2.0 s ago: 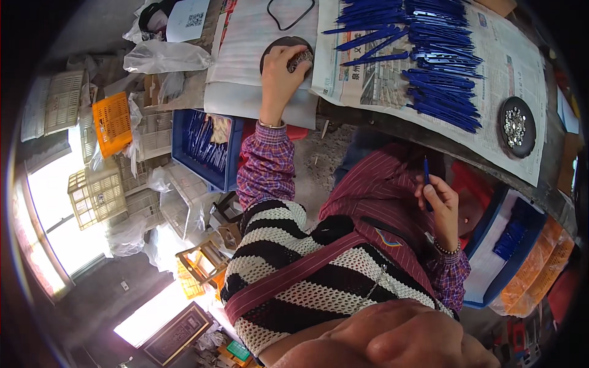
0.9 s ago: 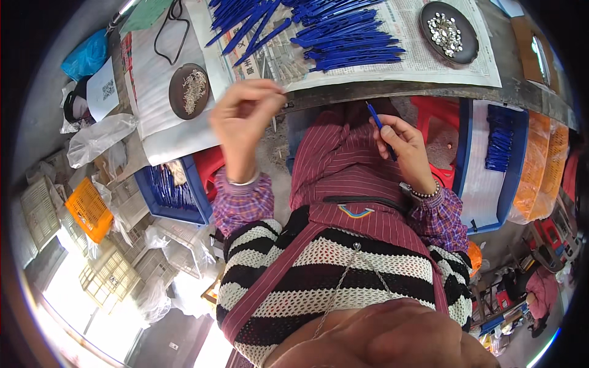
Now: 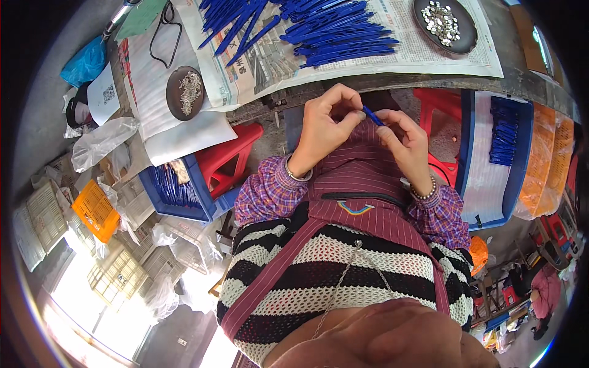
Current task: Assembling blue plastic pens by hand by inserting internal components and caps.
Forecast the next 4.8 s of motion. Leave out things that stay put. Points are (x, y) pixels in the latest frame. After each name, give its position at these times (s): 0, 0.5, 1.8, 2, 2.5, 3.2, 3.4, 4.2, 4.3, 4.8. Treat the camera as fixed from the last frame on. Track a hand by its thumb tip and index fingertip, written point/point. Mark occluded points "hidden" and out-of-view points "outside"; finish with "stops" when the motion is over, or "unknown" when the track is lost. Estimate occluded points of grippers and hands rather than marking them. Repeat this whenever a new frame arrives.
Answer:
blue plastic pen: (378, 122) (375, 126) (369, 107) (368, 105) (376, 111) (378, 114) (378, 114) (375, 124) (373, 126) (308, 119)
left hand: (360, 117)/(358, 106) (366, 120)/(364, 99) (363, 111)/(366, 101) (363, 111)/(365, 98) (369, 117)/(373, 106) (371, 120)/(377, 110) (373, 120)/(376, 108) (368, 131)/(374, 118) (366, 134)/(370, 122) (304, 128)/(302, 114)
right hand: (380, 127)/(378, 115) (384, 134)/(376, 127) (458, 57)/(457, 45) (452, 65)/(451, 57) (388, 111)/(385, 100) (386, 117)/(385, 100) (384, 115)/(385, 99) (381, 129)/(380, 123) (383, 127)/(381, 122) (335, 122)/(327, 110)

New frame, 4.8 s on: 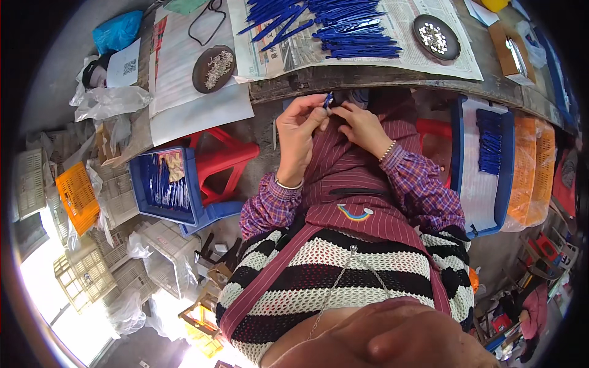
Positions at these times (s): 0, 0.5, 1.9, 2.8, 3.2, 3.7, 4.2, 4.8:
blue plastic pen: (328, 101) (352, 114) (380, 110) (321, 97) (199, 126) (271, 119) (362, 121) (363, 123)
left hand: (323, 109)/(323, 97) (351, 114)/(353, 107) (371, 114)/(378, 105) (312, 96)/(319, 95) (232, 101)/(229, 103) (242, 102)/(244, 105) (355, 128)/(357, 115) (358, 128)/(361, 119)
right hand: (342, 125)/(337, 113) (363, 133)/(364, 117) (389, 108)/(385, 104) (384, 112)/(378, 118) (382, 119)/(377, 125) (368, 127)/(361, 126) (380, 119)/(379, 114) (377, 120)/(375, 119)

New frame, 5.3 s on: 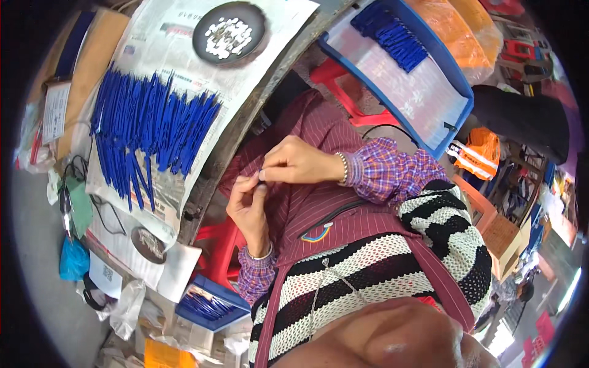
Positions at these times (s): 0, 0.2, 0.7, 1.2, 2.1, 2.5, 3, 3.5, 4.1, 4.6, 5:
blue plastic pen: (261, 182) (256, 177) (264, 174) (257, 169) (419, 80) (408, 79) (408, 73) (408, 71) (411, 72) stops
left hand: (263, 185)/(258, 178) (266, 181)/(261, 171) (277, 179)/(271, 170) (271, 173)/(262, 162) (249, 170)/(246, 162) (243, 168)/(244, 163) (249, 169)/(248, 166) (248, 169)/(250, 165) (248, 171)/(251, 167) (254, 170)/(256, 166) (236, 195)/(235, 185)
right hand: (266, 177)/(270, 174) (270, 174)/(274, 171) (275, 168)/(290, 177) (272, 165)/(276, 169) (415, 67)/(412, 64) (410, 70)/(410, 68) (410, 69)/(410, 64) (392, 88)/(397, 89) (399, 77)/(399, 78) (342, 103)/(339, 99) (325, 151)/(316, 148)

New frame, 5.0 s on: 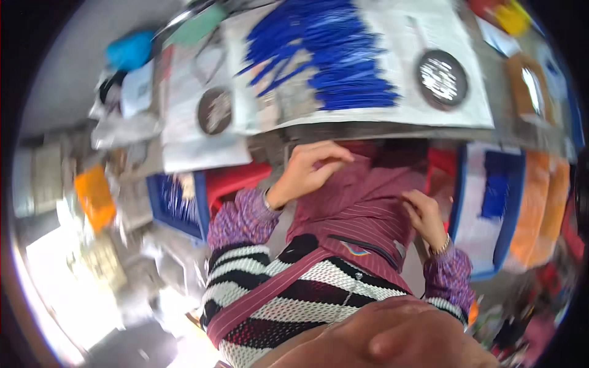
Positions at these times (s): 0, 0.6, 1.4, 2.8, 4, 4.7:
blue plastic pen: hidden hidden (252, 48) (387, 174) (381, 182) (378, 183)
left hand: (337, 164)/(347, 158) (260, 53)/(258, 39) (252, 52)/(248, 48) (202, 119)/(201, 107) (212, 109)/(212, 105) (212, 108)/(211, 104)
right hand: (407, 204)/(404, 197) (400, 205)/(397, 196) (393, 204)/(392, 196) (388, 179)/(377, 174) (381, 183)/(371, 175) (380, 183)/(369, 176)

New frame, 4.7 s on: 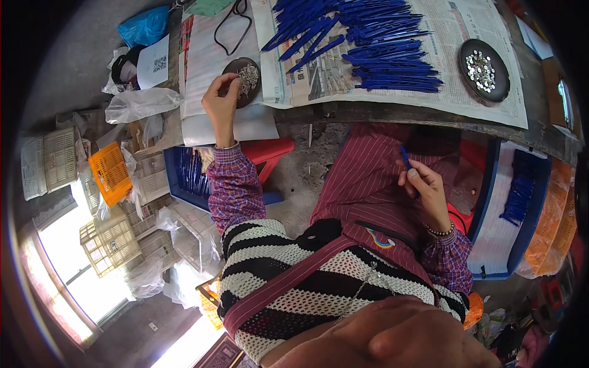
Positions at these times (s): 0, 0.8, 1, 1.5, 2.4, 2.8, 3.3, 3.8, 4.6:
blue plastic pen: (409, 169) (413, 167) (413, 171) (411, 172) (415, 171) (421, 165) (425, 174) (422, 176) (424, 171)
left hand: (238, 80)/(236, 76) (404, 149)/(407, 142) (405, 147)/(411, 140) (405, 143)/(408, 138) (409, 150)/(411, 135) (443, 160)/(452, 148) (500, 346)/(508, 346) (474, 354)/(478, 353) (472, 350)/(471, 349)
right hand: (410, 170)/(399, 162) (417, 166)/(409, 155) (416, 168)/(408, 157) (414, 169)/(406, 157) (414, 174)/(409, 163) (427, 176)/(417, 165) (432, 174)/(418, 164) (428, 177)/(416, 165) (428, 173)/(421, 164)

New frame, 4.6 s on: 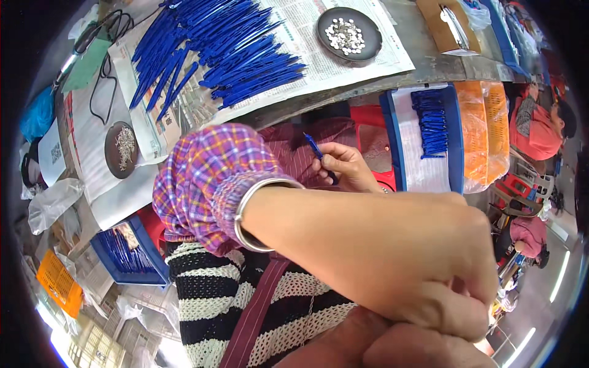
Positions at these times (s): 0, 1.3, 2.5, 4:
blue plastic pen: (320, 157) (320, 150) (321, 152) (323, 139)
left hand: (449, 309)/(448, 305) (318, 154)/(320, 148) (323, 155)/(326, 145) (317, 146)/(322, 136)
right hand: (325, 157)/(315, 151) (377, 67)/(370, 55) (386, 66)/(382, 57) (330, 140)/(329, 127)

